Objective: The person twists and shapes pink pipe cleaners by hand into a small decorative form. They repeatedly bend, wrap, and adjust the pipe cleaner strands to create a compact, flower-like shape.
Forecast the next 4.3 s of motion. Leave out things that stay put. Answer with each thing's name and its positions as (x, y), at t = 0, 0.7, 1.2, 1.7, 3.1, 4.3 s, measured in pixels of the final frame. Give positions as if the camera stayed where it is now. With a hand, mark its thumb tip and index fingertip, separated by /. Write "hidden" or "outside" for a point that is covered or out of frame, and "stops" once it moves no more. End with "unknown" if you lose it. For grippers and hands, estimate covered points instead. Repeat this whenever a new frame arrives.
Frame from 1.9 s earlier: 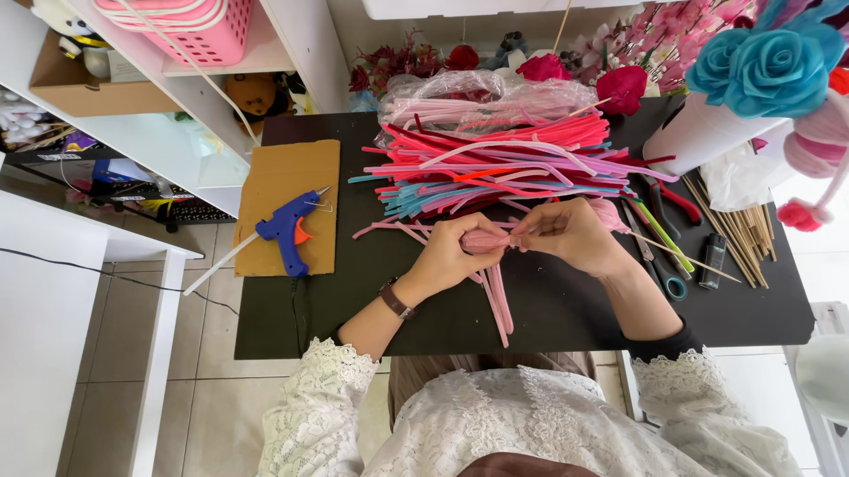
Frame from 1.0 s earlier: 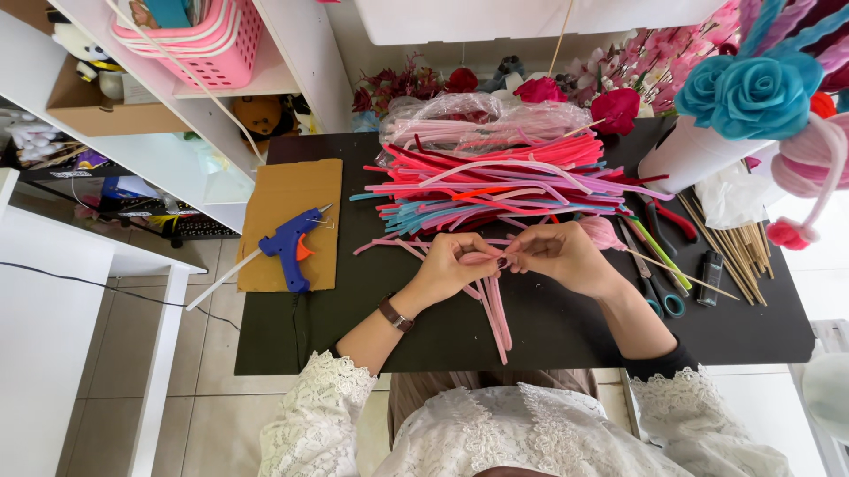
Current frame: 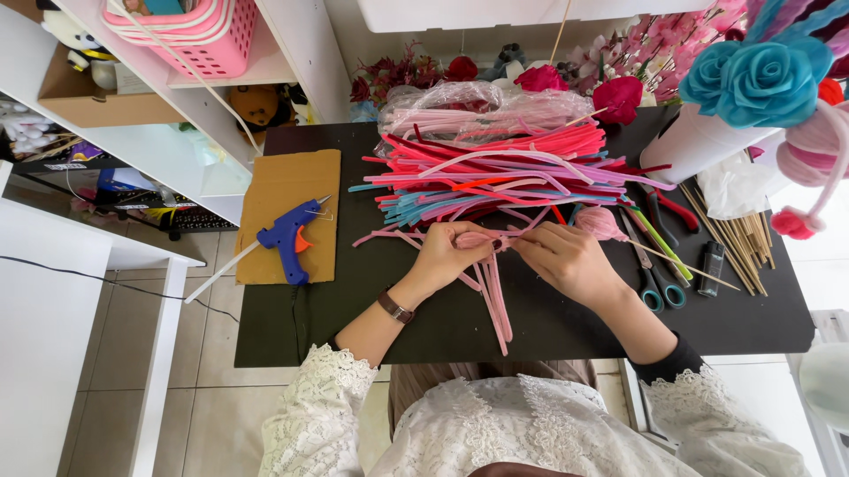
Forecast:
pink pipe cleaner petal: (479, 240) (491, 255) (497, 256) (487, 241) (486, 254) (499, 227)
left hand: (493, 245)/(499, 231) (499, 266)/(513, 256) (506, 263)/(511, 252) (500, 240)/(502, 229) (503, 267)/(512, 253) (510, 258)/(511, 228)

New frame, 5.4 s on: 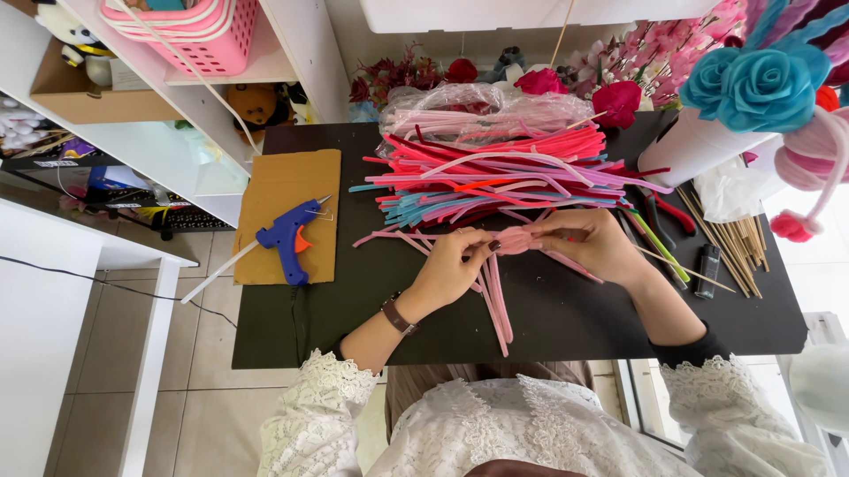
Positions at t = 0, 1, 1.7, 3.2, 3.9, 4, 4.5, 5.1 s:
pink pipe cleaner petal: (513, 240) (519, 244) (518, 246) (514, 219) (518, 222) (520, 223) (520, 221) (514, 218)
left hand: (495, 245)/(502, 246) (498, 250)/(504, 253) (496, 245)/(498, 243) (510, 242)/(517, 237) (505, 250)/(517, 247) stops
right hand: (535, 245)/(526, 230) (550, 234)/(540, 217) (535, 247)/(531, 241) (501, 233)/(491, 229) (504, 234)/(495, 233) (507, 234)/(498, 235) (506, 236)/(495, 237) (500, 228)/(496, 234)

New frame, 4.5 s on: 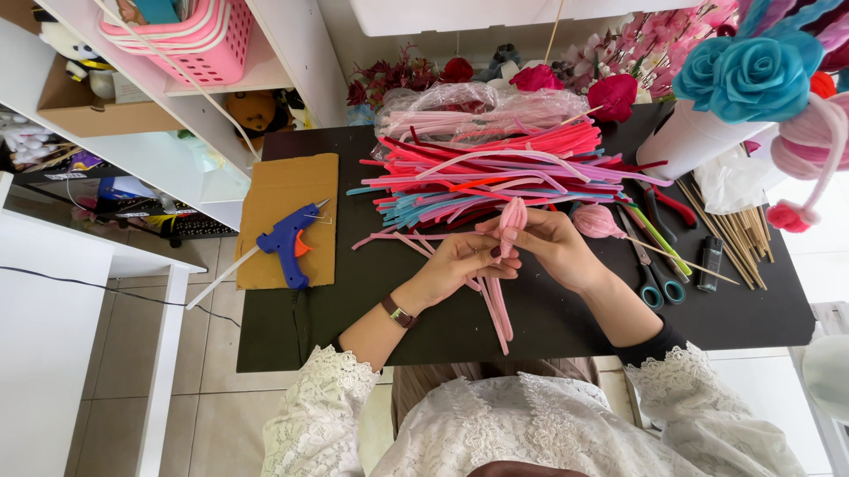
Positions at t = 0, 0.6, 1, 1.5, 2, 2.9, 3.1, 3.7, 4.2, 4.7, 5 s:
pink pipe cleaner petal: (513, 219) (508, 216) (506, 215) (499, 230) (498, 235) (493, 238) (494, 238) (492, 229) (498, 224) stops
left hand: (501, 252)/(515, 249) (502, 247)/(512, 247) (505, 237)/(513, 232) (494, 242)/(506, 243) (491, 245)/(505, 248) (491, 251)/(501, 255) (489, 252)/(498, 258) (485, 242)/(493, 247) (497, 236)/(504, 234) (489, 240)/(500, 238) (490, 244)/(499, 246)
right hand: (499, 234)/(488, 235) (493, 226)/(489, 232) (493, 228)/(487, 221) (485, 233)/(479, 228) (490, 233)/(480, 224) (497, 230)/(487, 222) (503, 230)/(490, 224) (525, 210)/(510, 197) (487, 232)/(477, 221) stops

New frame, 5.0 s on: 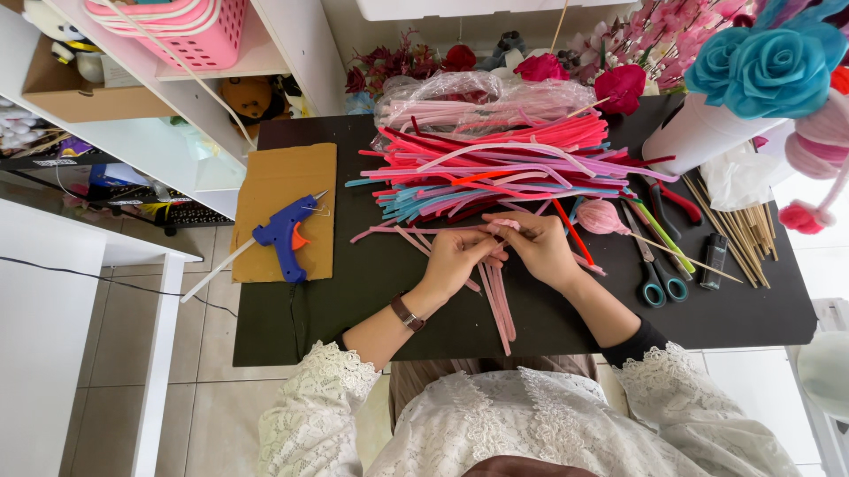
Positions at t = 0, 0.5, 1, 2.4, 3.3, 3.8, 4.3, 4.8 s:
pink pipe cleaner petal: (505, 225) (498, 232) (498, 219) (494, 216) (486, 225) (495, 234) (504, 225) (479, 228)
left hand: (493, 240)/(503, 243) (494, 242)/(502, 243) (490, 235)/(497, 235) (495, 227)/(500, 228) (488, 226)/(497, 204) (489, 227)/(509, 220) (481, 213)/(497, 210) (473, 204)/(474, 189)
right hand: (493, 223)/(484, 214) (498, 226)/(483, 213) (533, 194)/(510, 184) (508, 223)/(503, 197) (491, 241)/(488, 250) (494, 246)/(493, 259) (516, 222)/(517, 214) (485, 249)/(484, 239)

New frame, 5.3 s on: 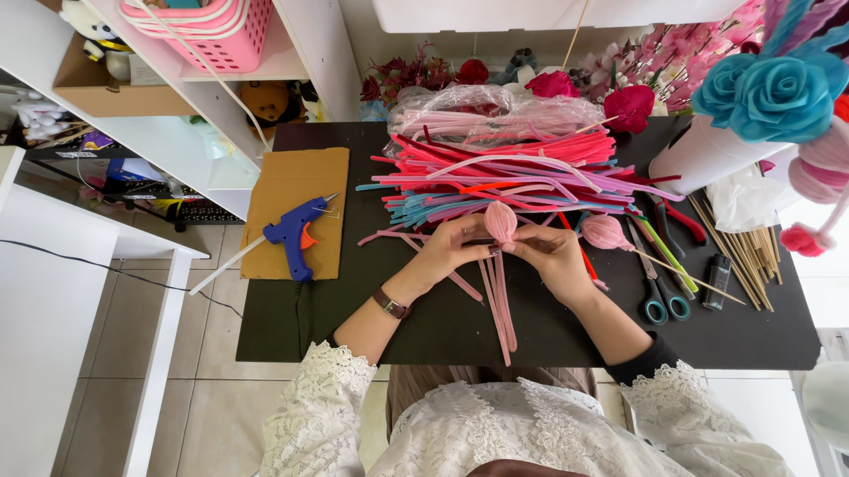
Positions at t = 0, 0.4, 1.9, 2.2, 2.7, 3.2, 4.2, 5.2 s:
pink pipe cleaner petal: (500, 223) (500, 222) (496, 224) (491, 228) (488, 235) (492, 232) (514, 216) (494, 228)
left hand: (496, 251)/(509, 223) (502, 243)/(506, 234) (482, 216)/(494, 226) (478, 212)/(488, 220) (474, 213)/(481, 205) (481, 222)/(484, 211) (489, 230)/(493, 191) (482, 223)/(491, 201)
right hand: (502, 245)/(504, 241) (499, 248)/(494, 242) (509, 233)/(507, 234) (506, 236)/(504, 234) (504, 245)/(501, 243) (507, 241)/(502, 240) (524, 233)/(514, 240) (498, 249)/(491, 262)

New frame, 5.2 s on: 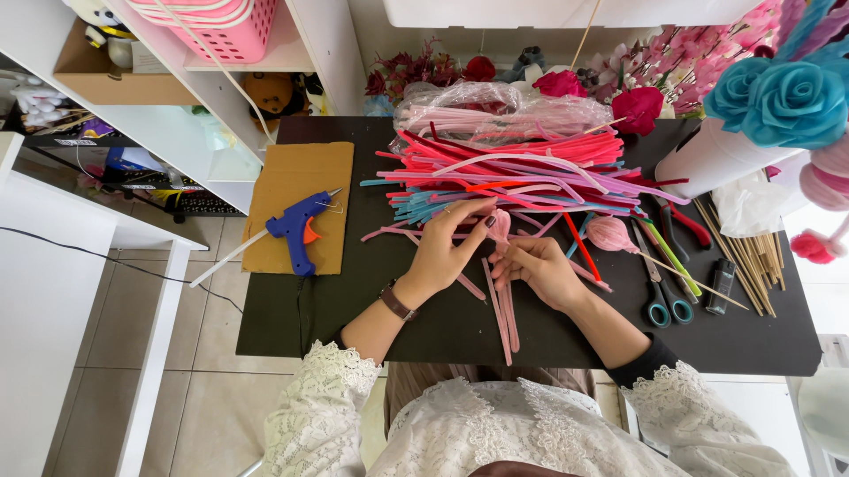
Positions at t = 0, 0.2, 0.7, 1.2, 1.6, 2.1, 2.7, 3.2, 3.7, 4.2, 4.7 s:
pink pipe cleaner petal: (499, 227) (499, 228) (495, 234) (493, 230) (501, 229) (495, 229) (532, 222) (561, 227) (625, 237) (613, 234) (627, 225)
pink bud on wooden skewer: (610, 235) (610, 235) (610, 235) (610, 235) (610, 235) (610, 235) (610, 235) (610, 235) (610, 235) (610, 235) (645, 218)
left hand: (487, 221)/(497, 199) (488, 221)/(499, 200) (493, 228)/(502, 222) (478, 212)/(494, 201) (504, 235)/(516, 225) (506, 241)/(513, 235) (474, 248)/(506, 210) (476, 252)/(512, 222) (486, 245)/(516, 231) (487, 246)/(517, 239) (507, 249)/(533, 229)
right hand: (501, 247)/(494, 261) (499, 248)/(492, 262) (490, 256)/(483, 268) (493, 252)/(484, 265) (503, 245)/(494, 259) (519, 241)/(496, 257) (531, 235)/(526, 250) (557, 240)/(550, 265) (647, 253)/(647, 247) (629, 249)/(632, 249) (650, 242)/(651, 258)

